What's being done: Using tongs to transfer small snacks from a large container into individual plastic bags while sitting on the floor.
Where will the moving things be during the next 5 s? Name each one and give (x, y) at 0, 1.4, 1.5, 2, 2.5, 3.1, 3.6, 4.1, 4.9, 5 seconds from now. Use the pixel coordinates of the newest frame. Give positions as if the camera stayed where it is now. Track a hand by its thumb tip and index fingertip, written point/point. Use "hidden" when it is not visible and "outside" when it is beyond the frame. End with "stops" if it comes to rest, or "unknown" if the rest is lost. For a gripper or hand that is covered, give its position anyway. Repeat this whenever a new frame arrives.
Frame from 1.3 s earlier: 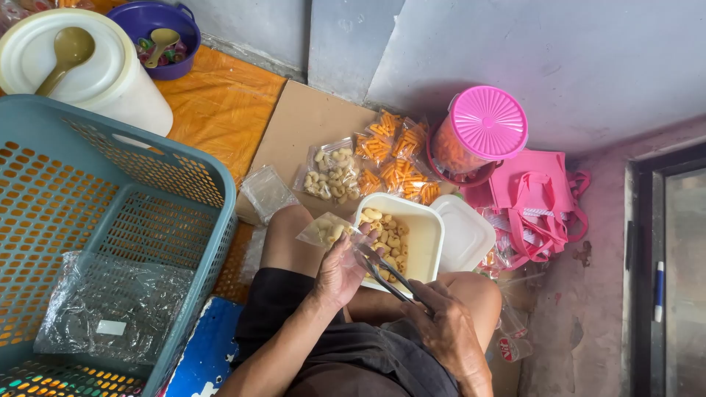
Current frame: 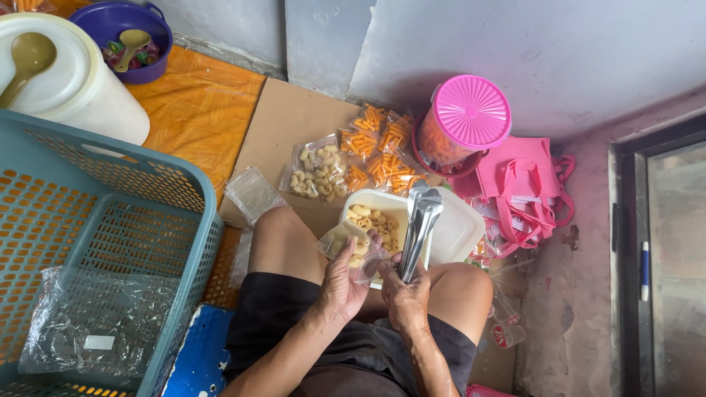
metal tongs: (418, 234) (414, 258) (402, 256) (383, 227) (397, 240) (393, 258) (386, 259) (401, 254) (389, 244) (389, 244)
small clear snack bag: (351, 247) (308, 227) (308, 228) (309, 231) (309, 227) (330, 238) (321, 225) (320, 224) (342, 244) (350, 244)
left hand: (352, 239)/(362, 229) (316, 224)/(318, 218) (314, 223)/(315, 212) (312, 221)/(314, 214) (303, 211)/(309, 211) (328, 224)/(327, 227) (331, 222)/(328, 215) (330, 224)/(329, 220) (312, 234)/(341, 220) (309, 237)/(340, 222)
right hand: (381, 262)/(397, 266) (411, 278)/(426, 259) (400, 278)/(418, 257) (394, 241)/(396, 227) (414, 265)/(415, 240) (446, 271)/(421, 254) (412, 287)/(415, 258) (403, 284)/(422, 256) (374, 245)/(369, 258) (384, 243)/(380, 255)

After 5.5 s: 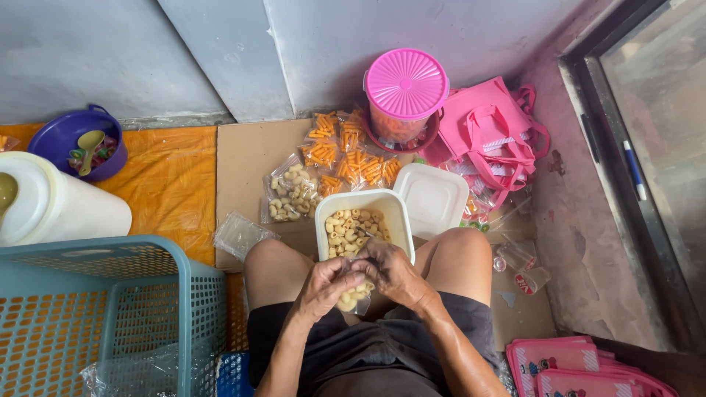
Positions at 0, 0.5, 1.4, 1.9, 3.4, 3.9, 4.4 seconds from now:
small clear snack bag: (353, 291) (355, 288) (367, 280) (365, 289) (360, 291) (349, 298) (288, 243)
left hand: (362, 279)/(360, 279) (347, 266)/(355, 265) (375, 266)/(360, 246) (373, 263)/(358, 243) (358, 286)/(352, 259) (338, 274)/(342, 283) (243, 232)/(258, 237)
right hand: (355, 264)/(359, 266) (377, 264)/(375, 269) (395, 257)/(392, 265) (385, 257)/(380, 262) (372, 282)/(370, 284) (370, 282)/(373, 290) (420, 269)/(421, 277)

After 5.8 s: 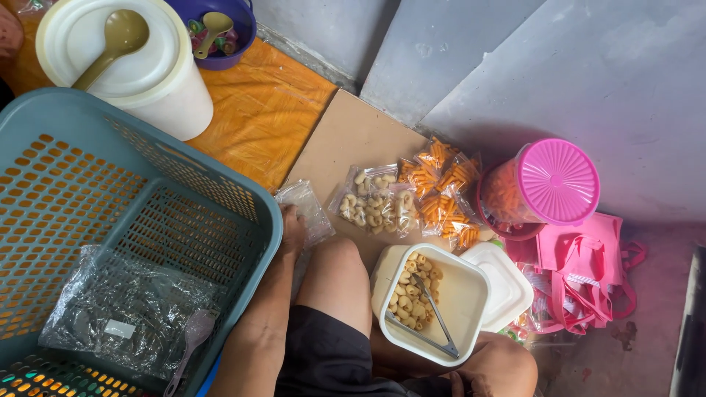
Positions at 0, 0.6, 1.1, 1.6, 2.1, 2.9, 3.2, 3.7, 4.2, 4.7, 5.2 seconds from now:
metal tongs: (430, 323) (430, 323) (430, 323) (430, 323) (430, 323) (428, 305) (407, 302) (443, 334) (414, 348) (427, 319) (406, 352)
small clear snack bag: hidden hidden hidden (304, 212) (358, 227) (414, 329) (401, 317) (399, 299) (422, 305) (430, 314) (397, 304)
left hand: (304, 217)/(298, 210) (323, 229)/(311, 219) (296, 208)/(293, 210) (299, 196)/(273, 198) (361, 234)/(350, 228) (424, 353)/(415, 345) (413, 321)/(402, 322) (410, 302)/(402, 299) (413, 312)/(420, 311) (451, 360)/(445, 351) (418, 317)/(419, 296)
right hand: (441, 359)/(450, 360) (432, 347)/(446, 346) (435, 323)/(448, 320) (452, 339)/(461, 334) (463, 372)/(459, 375) (429, 329)/(449, 317) (414, 331)/(425, 326) (470, 384)/(470, 364) outside/(443, 378) (454, 370)/(463, 351) outside/(435, 382)

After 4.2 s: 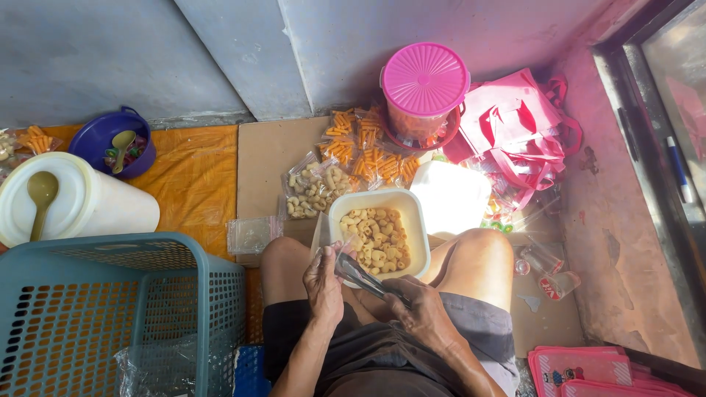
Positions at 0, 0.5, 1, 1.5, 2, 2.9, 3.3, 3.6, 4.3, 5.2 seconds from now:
metal tongs: (367, 279) (362, 251) (351, 284) (398, 252) (388, 256) (360, 264) (358, 268) (404, 253) (397, 250) (395, 263)
small clear snack bag: (332, 240) (339, 243) (307, 251) (279, 250) (287, 256) (308, 252) (304, 256) (286, 256) (302, 258) (301, 254)
left hand: (323, 249)/(339, 246) (375, 268)/(371, 264) (321, 250)/(330, 236) (275, 247)/(297, 237) (288, 246)/(311, 247) (293, 239)/(327, 237) (301, 245)/(314, 249) (286, 245)/(301, 247) (291, 244)/(308, 249) (297, 244)/(310, 250)
right hand: (387, 296)/(383, 286) (379, 273)/(380, 255) (360, 307)/(362, 290) (401, 268)/(413, 257) (408, 266)/(409, 262) (371, 286)/(366, 256) (373, 293)/(364, 259) (417, 272)/(413, 250) (417, 259)/(410, 250) (415, 271)/(411, 267)

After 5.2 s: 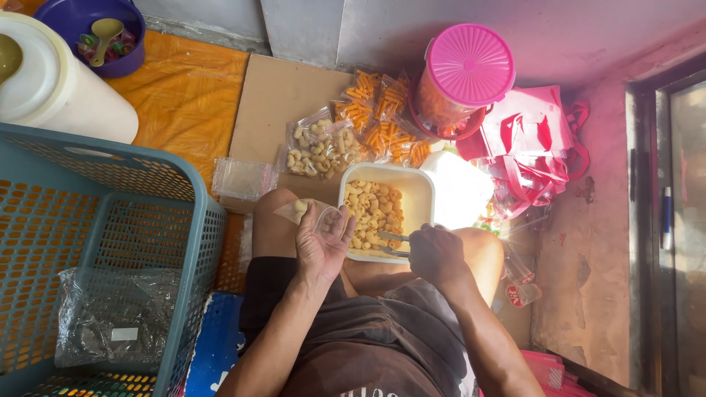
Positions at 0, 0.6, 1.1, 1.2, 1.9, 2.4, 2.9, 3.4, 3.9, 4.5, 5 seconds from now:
metal tongs: (395, 245) (398, 240) (361, 237) (364, 242) (376, 226) (376, 229) (369, 232) (382, 229) (366, 244) (372, 256) (379, 237)
left hand: (311, 204)/(320, 213) (309, 205)/(318, 214) (346, 219)/(345, 215) (336, 213)/(339, 215) (311, 208)/(321, 207) (307, 205)/(319, 208) (307, 204)/(318, 209) (301, 202)/(315, 207) (337, 216)/(346, 206) (312, 212)/(336, 212) (302, 205)/(318, 208)
right hand: (419, 258)/(415, 253) (425, 257)/(420, 248) (382, 265)/(381, 234) (385, 274)/(386, 237) (390, 243)/(390, 224) (393, 250)/(390, 235) (382, 251)/(386, 246) (390, 249)/(394, 238) (375, 272)/(378, 243) (388, 284)/(393, 249) (400, 254)/(402, 234)

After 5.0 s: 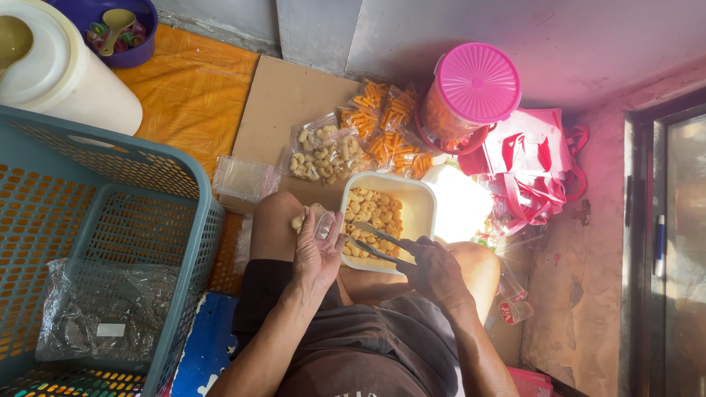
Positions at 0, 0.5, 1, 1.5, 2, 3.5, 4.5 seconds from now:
metal tongs: (381, 245) (393, 245) (411, 245) (398, 248) (396, 245) (406, 249) (423, 225)
small clear snack bag: (316, 223) (322, 224) (325, 217) (324, 220) (326, 219) (321, 212) (330, 221)
left hand: (306, 208)/(321, 211) (323, 211)/(334, 218) (321, 200)/(341, 207) (324, 206)/(342, 210) (329, 206)/(342, 212) (320, 205)/(336, 203) (343, 223)/(350, 204)
right hand: (400, 262)/(403, 243) (413, 254)/(410, 249) (443, 265)/(437, 247) (425, 276)/(419, 243) (415, 274)/(412, 241) (429, 277)/(430, 243) (415, 253)/(407, 257)

